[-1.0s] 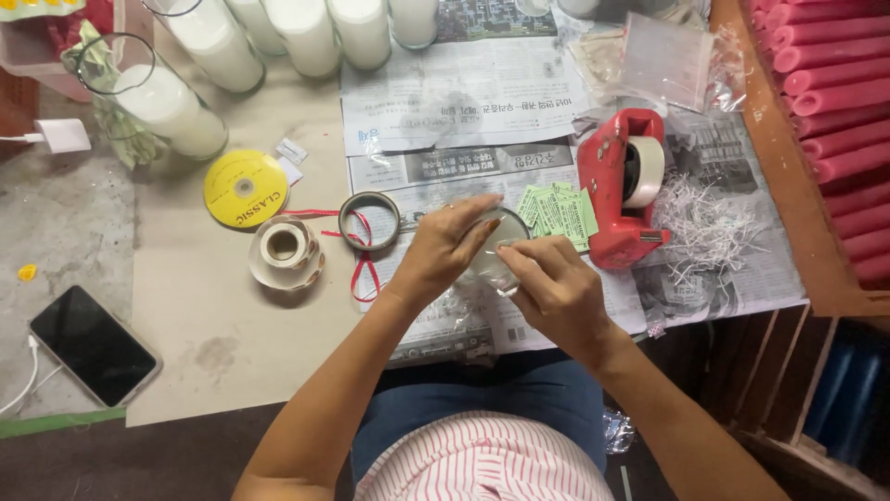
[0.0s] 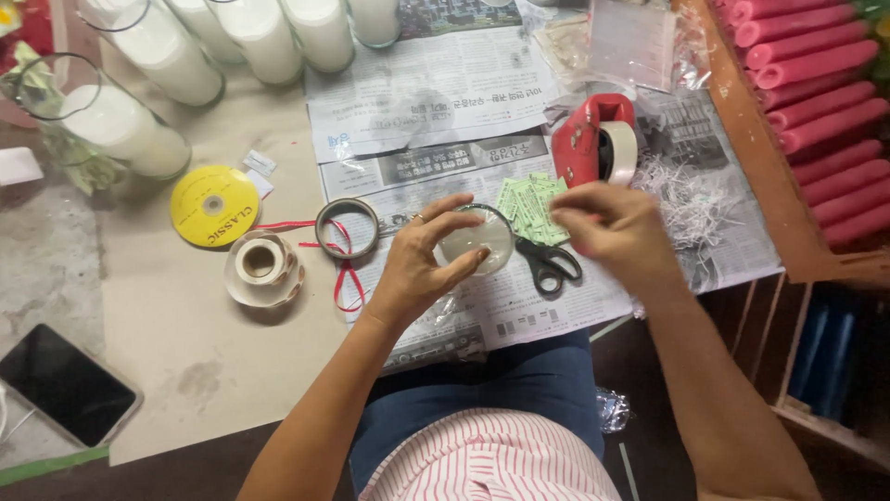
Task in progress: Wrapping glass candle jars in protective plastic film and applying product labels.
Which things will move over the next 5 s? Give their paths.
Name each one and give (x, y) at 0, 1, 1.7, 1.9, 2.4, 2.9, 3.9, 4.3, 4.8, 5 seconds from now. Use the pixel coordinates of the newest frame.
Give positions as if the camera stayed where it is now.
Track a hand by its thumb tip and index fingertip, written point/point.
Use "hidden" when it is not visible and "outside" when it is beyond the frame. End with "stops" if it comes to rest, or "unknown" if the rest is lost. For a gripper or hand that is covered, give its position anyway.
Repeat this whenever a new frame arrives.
left hand: (484, 254)/(483, 223) (486, 246)/(476, 231) (481, 240)/(476, 234) (481, 238)/(476, 234) (470, 242)/(468, 240) (468, 240)/(464, 240) (472, 243)/(468, 239) (432, 234)/(447, 201) (422, 237)/(430, 193) (412, 269)/(426, 256)
right hand: (557, 214)/(552, 199) (620, 245)/(620, 248) (505, 259)/(501, 243) (490, 257)/(493, 239) (476, 238)/(481, 205) (536, 171)/(530, 170) (604, 251)/(606, 256) (494, 256)/(492, 242) (455, 238)/(460, 197) (455, 203)/(451, 208)

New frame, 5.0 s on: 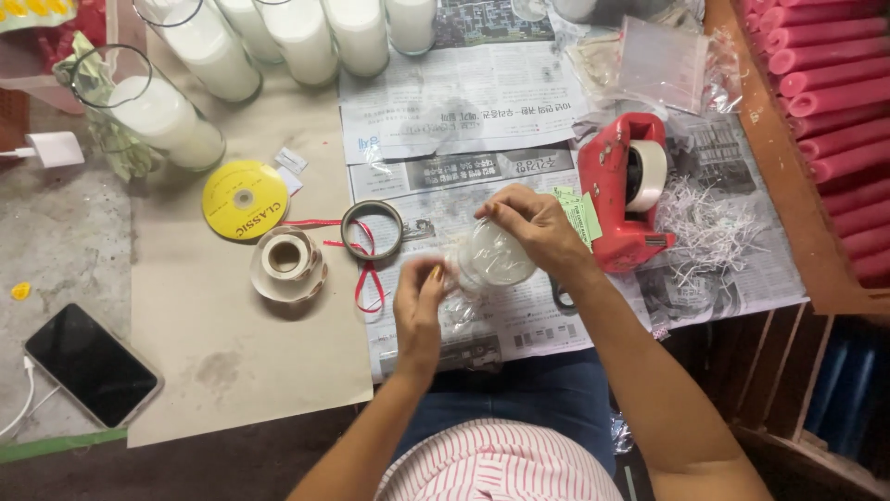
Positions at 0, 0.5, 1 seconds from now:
white glass candle jar in clear plastic film: (489, 257) (512, 308) (499, 259)
left hand: (438, 273)/(451, 262) (515, 297)/(510, 276) (504, 299)/(485, 219)
right hand: (485, 211)/(480, 215) (535, 299)/(527, 262) (490, 275)/(511, 202)

